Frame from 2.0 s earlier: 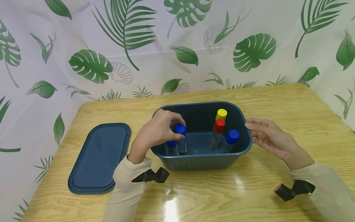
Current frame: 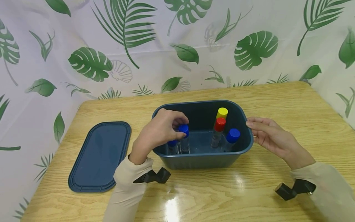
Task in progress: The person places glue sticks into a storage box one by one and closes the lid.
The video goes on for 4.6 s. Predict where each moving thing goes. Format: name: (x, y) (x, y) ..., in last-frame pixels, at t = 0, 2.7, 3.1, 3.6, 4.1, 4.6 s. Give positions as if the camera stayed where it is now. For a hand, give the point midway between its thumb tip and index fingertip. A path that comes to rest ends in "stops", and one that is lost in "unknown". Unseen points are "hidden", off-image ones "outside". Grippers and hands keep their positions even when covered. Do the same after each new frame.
left hand: (192, 128) (82, 171) (81, 178) (84, 178) (79, 179) (85, 178)

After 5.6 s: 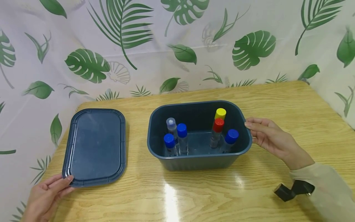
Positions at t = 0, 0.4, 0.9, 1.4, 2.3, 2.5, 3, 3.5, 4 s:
dark blue plastic lid: (95, 146) (95, 143) (98, 135) (106, 123) (141, 109) (147, 109) (162, 108) (173, 110) (183, 116)
left hand: (87, 169) (82, 166) (81, 160) (87, 151) (111, 130) (117, 129) (127, 127) (135, 127) (145, 134)
right hand: (246, 124) (246, 124) (246, 124) (246, 124) (249, 122) (253, 120) (251, 114) (246, 114) (242, 110)

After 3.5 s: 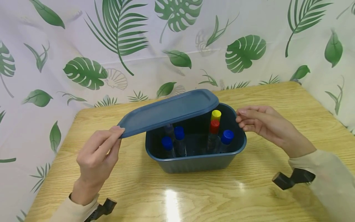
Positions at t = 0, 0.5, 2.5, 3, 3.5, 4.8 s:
dark blue plastic lid: (169, 112) (179, 118) (193, 123) (195, 125) (196, 127) hidden
left hand: (132, 130) (142, 137) (150, 127) (152, 129) (153, 130) unknown

